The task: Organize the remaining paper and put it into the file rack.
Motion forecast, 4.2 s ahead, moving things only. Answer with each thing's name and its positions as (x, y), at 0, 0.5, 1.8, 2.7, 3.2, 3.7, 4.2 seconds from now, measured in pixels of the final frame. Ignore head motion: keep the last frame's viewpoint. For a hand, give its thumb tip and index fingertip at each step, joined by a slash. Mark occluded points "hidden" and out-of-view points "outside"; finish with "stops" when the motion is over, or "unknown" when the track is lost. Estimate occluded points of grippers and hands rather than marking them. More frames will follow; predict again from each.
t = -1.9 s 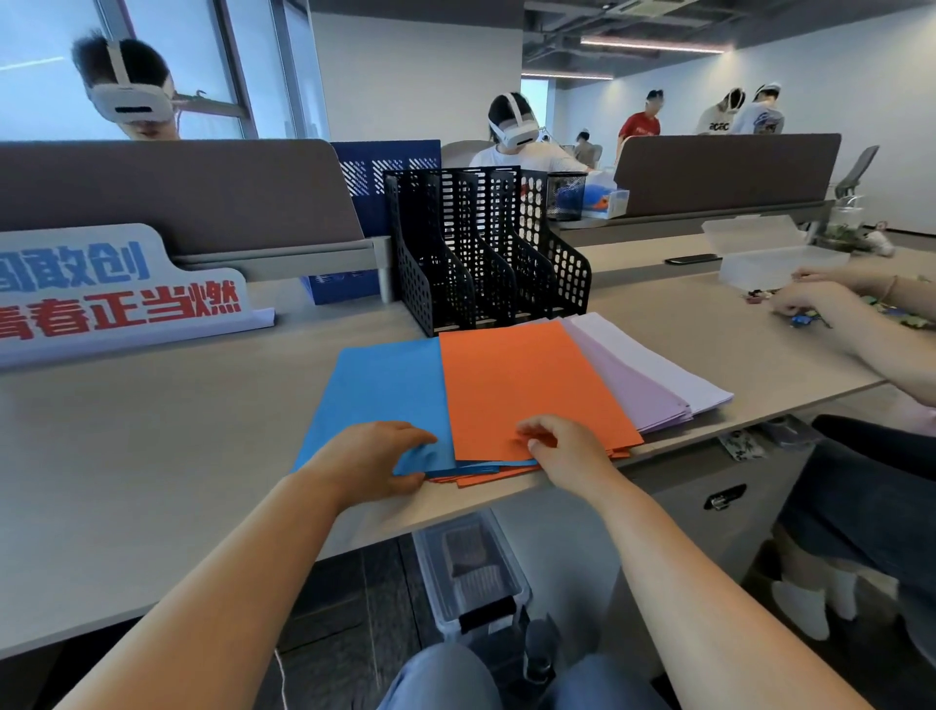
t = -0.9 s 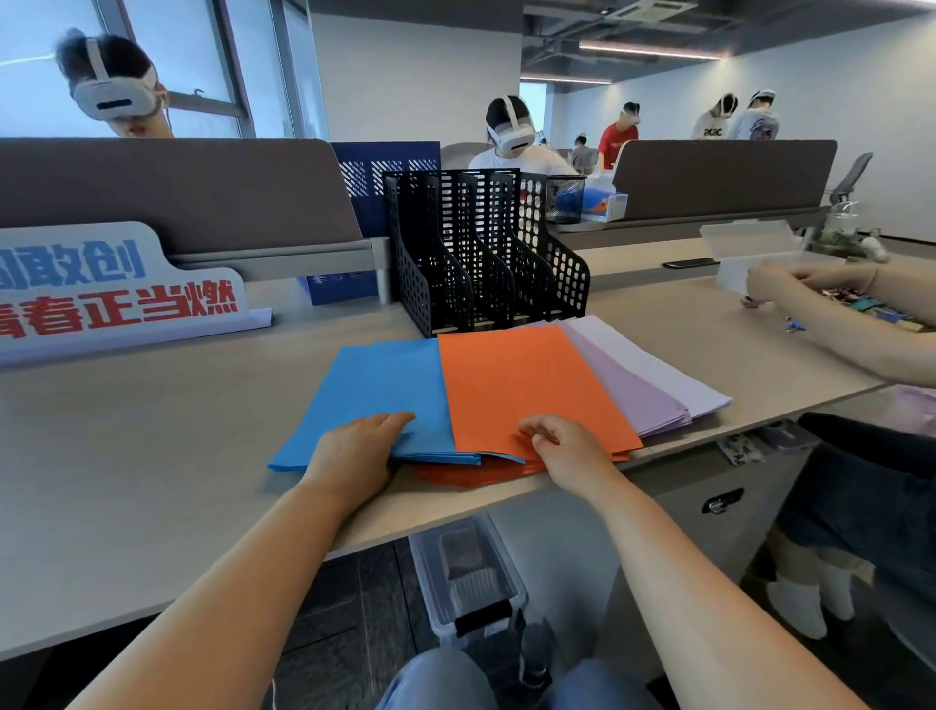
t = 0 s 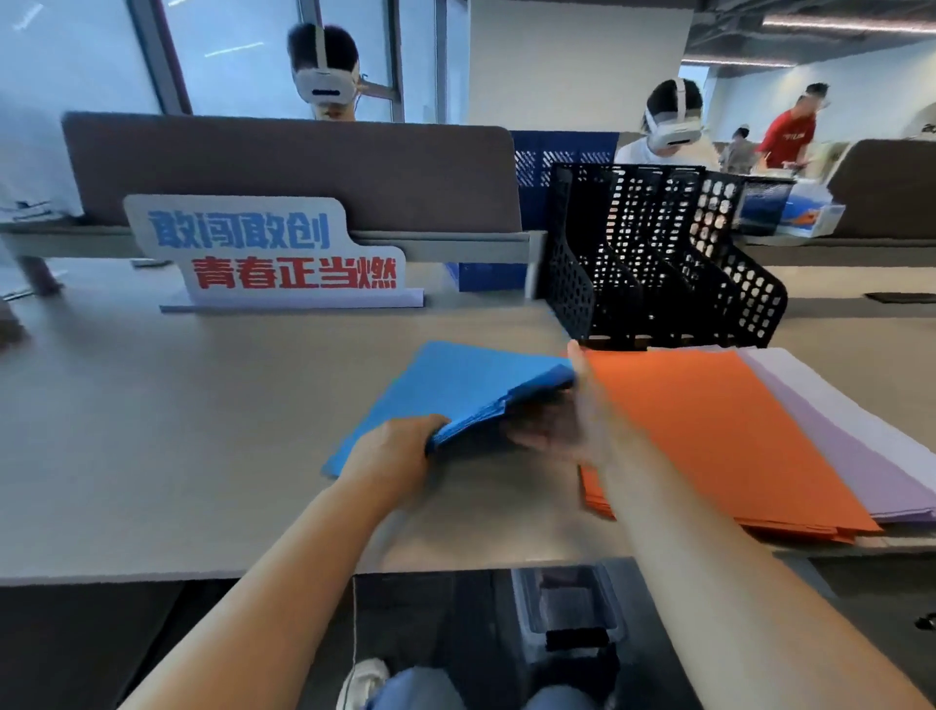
stack of blue paper: (453, 392) (410, 396) (419, 252) (420, 250) (417, 253) (425, 253) (445, 273)
left hand: (432, 439)/(447, 412) (358, 375)/(327, 373) (370, 214)/(350, 194) (362, 171)/(356, 122) (362, 165)/(307, 97) (381, 225)/(385, 222) (405, 259)/(404, 261)
right hand: (564, 344)/(517, 382) (466, 392)/(467, 386) (463, 216)/(472, 205) (498, 119)/(511, 153) (486, 103)/(486, 153) (458, 235)/(462, 223) (479, 243)/(476, 241)

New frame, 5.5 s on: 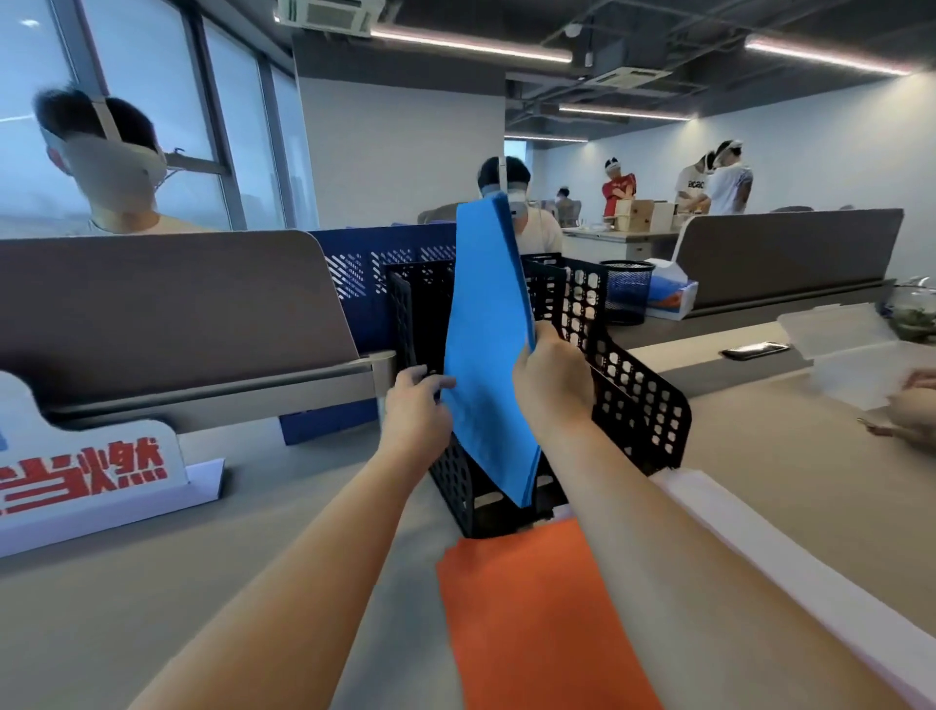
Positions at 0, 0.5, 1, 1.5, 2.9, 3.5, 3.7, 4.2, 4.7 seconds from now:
stack of blue paper: (486, 351) (439, 333) (427, 332) (443, 390) (617, 644) stops
stack of orange paper: (541, 622) (541, 622) (541, 622) (541, 622) (630, 676) (601, 625) (592, 545) (538, 487) (555, 514)
left hand: (433, 397)/(451, 379) (420, 432)/(431, 397) (416, 435)/(429, 399) (438, 459)/(438, 433) (514, 646)/(496, 628) (529, 612)/(492, 617) (521, 537)/(493, 501) (483, 486)/(414, 418) (368, 275)/(360, 412)
right hand: (534, 341)/(531, 336) (481, 373)/(476, 370) (480, 369)/(476, 362) (504, 385)/(518, 361) (694, 598)/(710, 583) (715, 596)/(694, 547) (755, 538)/(746, 483) (695, 457)/(680, 402) (785, 250)/(813, 371)

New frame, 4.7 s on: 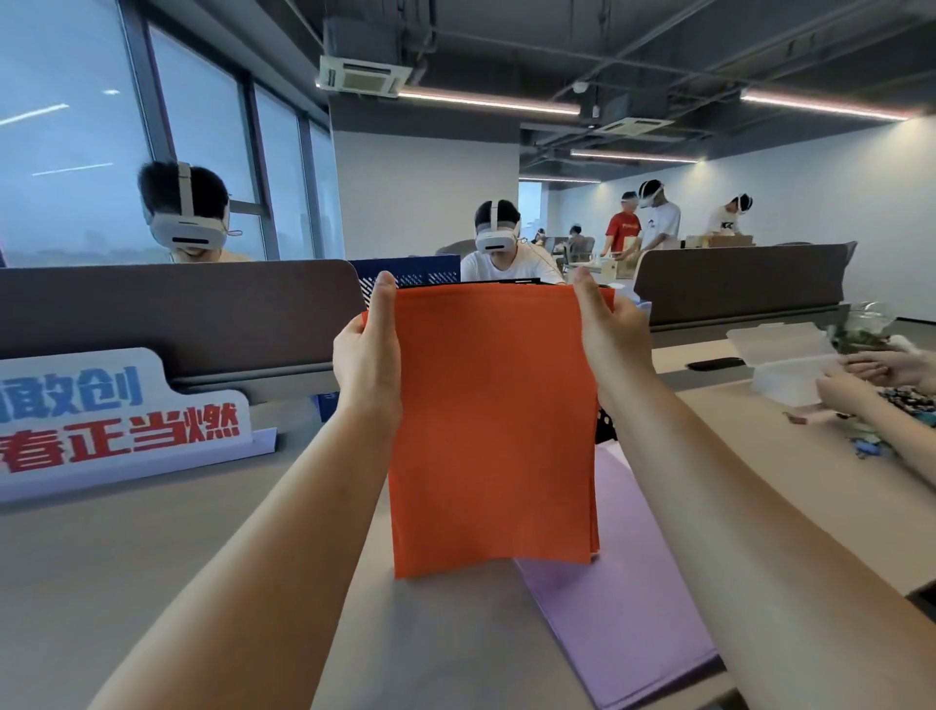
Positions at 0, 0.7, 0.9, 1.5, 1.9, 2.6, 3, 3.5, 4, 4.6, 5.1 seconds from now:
stack of orange paper: (494, 422) (493, 435) (489, 440) (494, 404) (453, 402) (379, 473) (371, 421) (370, 430) (362, 430) (366, 438) (367, 436)
left hand: (389, 270)/(383, 332) (377, 295)/(379, 323) (361, 295)/(384, 307) (428, 335)/(395, 314) (398, 402)/(390, 390) (308, 418)/(316, 423) (307, 389)/(312, 405) (282, 406)/(317, 419) (241, 274)/(256, 294) (247, 296)/(263, 302) (322, 425)/(319, 405)
right hand: (581, 263)/(593, 318) (598, 282)/(602, 314) (567, 261)/(559, 304) (543, 386)/(553, 380) (499, 388)/(511, 375) (424, 420)/(427, 416) (417, 397)/(415, 414) (414, 443)/(418, 439) (429, 284)/(438, 301) (467, 299)/(448, 302) (409, 417)/(417, 395)

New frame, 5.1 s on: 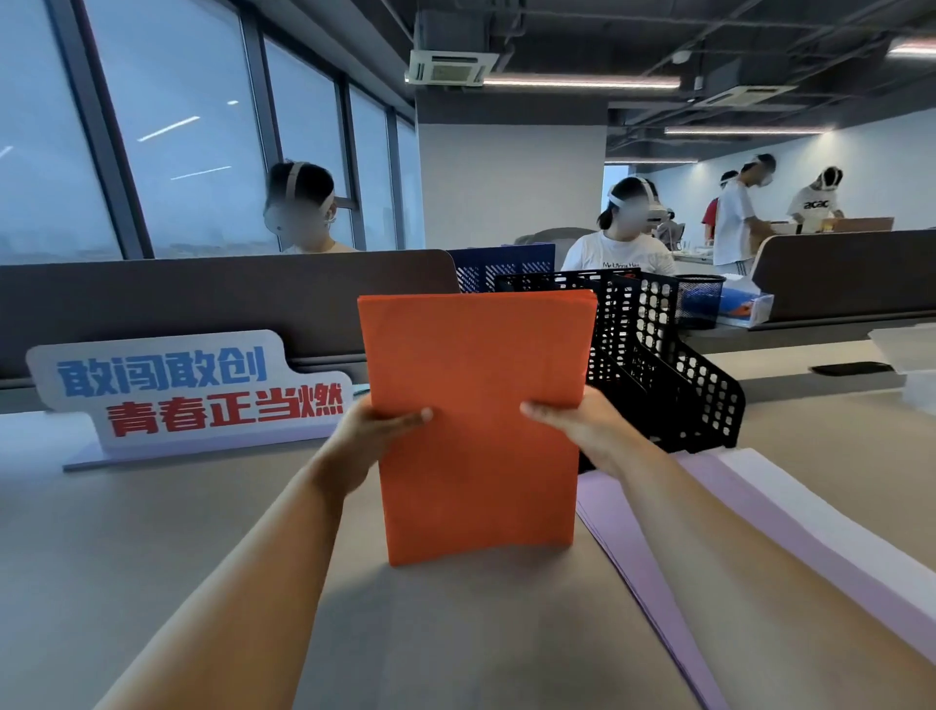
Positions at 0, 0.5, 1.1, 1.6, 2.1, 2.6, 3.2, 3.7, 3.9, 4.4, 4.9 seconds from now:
stack of orange paper: (477, 425) (529, 405) (687, 316) (607, 319) (589, 317) (589, 315) (594, 341) (632, 362) stops
stack of purple paper: (739, 520) (739, 520) (739, 520) (739, 520) (739, 520) (739, 520) (739, 520) (896, 584) outside (922, 578) (891, 576)
left hand: (435, 411)/(432, 391) (480, 385)/(478, 386) (584, 394)/(578, 370) (570, 395)/(584, 390) (550, 385)/(560, 383) (550, 383)/(560, 376) (558, 384)/(555, 375) (620, 505)/(591, 503) (633, 512)/(613, 506) (620, 510)/(614, 511) (614, 510)/(604, 510)
right hand: (517, 408)/(523, 386) (566, 400)/(560, 383) (746, 321)/(723, 325) (640, 334)/(635, 320) (600, 354)/(595, 346) (603, 352)/(593, 346) (611, 370)/(601, 357) (758, 496)/(768, 494) (770, 504)/(783, 503) (750, 497)/(758, 492) (735, 501)/(732, 488)

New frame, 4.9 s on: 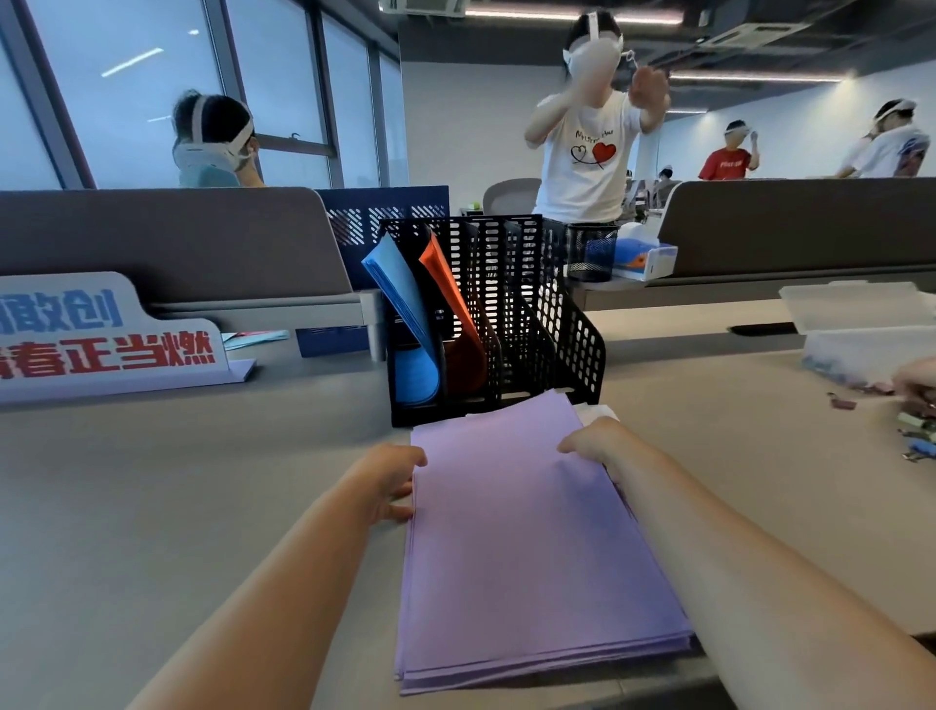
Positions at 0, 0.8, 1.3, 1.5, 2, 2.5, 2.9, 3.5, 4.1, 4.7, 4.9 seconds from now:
stack of purple paper: (524, 534) (516, 334) (540, 327) (539, 345) (541, 350) (529, 348) (533, 350) (577, 379) (539, 330) (561, 339) (563, 340)
left hand: (420, 463)/(422, 463) (447, 302)/(438, 295) (491, 261)/(485, 262) (490, 289)/(486, 287) (490, 285)/(480, 284) (478, 269)/(474, 281) (454, 247)/(469, 276) (429, 312)/(495, 337) (451, 301)/(457, 319) (504, 198)/(487, 213) (490, 174)/(482, 202)
right hand: (552, 457)/(565, 444) (587, 304)/(590, 276) (607, 275)/(610, 265) (613, 296)/(610, 297) (614, 345)/(591, 363) (611, 371)/(585, 385) (597, 280)/(610, 269) (627, 310)/(636, 304) (606, 264)/(605, 254) (644, 195)/(635, 230) (664, 186)/(665, 242)

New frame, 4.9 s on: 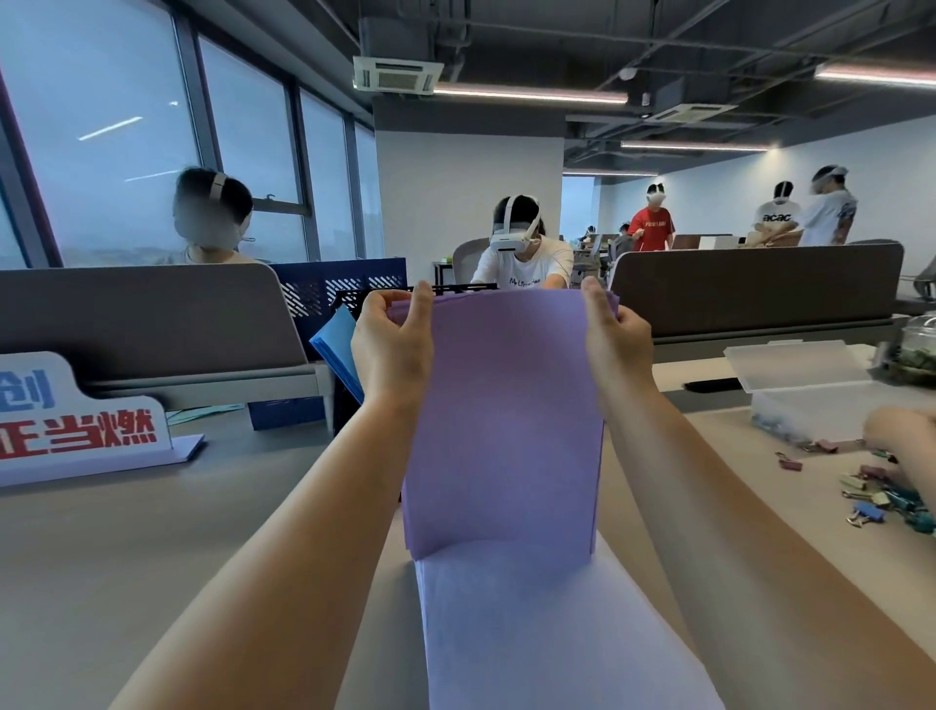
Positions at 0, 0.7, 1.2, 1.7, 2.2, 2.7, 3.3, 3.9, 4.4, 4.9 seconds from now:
stack of purple paper: (506, 422) (510, 425) (507, 423) (513, 425) (511, 438) (518, 436) (544, 363) (481, 331) (460, 336) (462, 338)
left hand: (420, 273)/(414, 297) (399, 293)/(412, 276) (451, 296)/(418, 273) (463, 418)/(462, 414) (475, 426)/(461, 421) (477, 421)/(471, 419) (489, 443)/(477, 395) (449, 399)/(461, 384) (433, 412)/(440, 393) (435, 413)/(445, 403)
right hand: (588, 278)/(592, 330) (608, 293)/(581, 313) (555, 320)/(571, 309) (553, 402)/(552, 387) (553, 427)/(544, 416) (565, 410)/(554, 401) (594, 328)/(588, 337) (511, 317)/(509, 311) (479, 349)/(478, 343) (470, 361)/(472, 352)

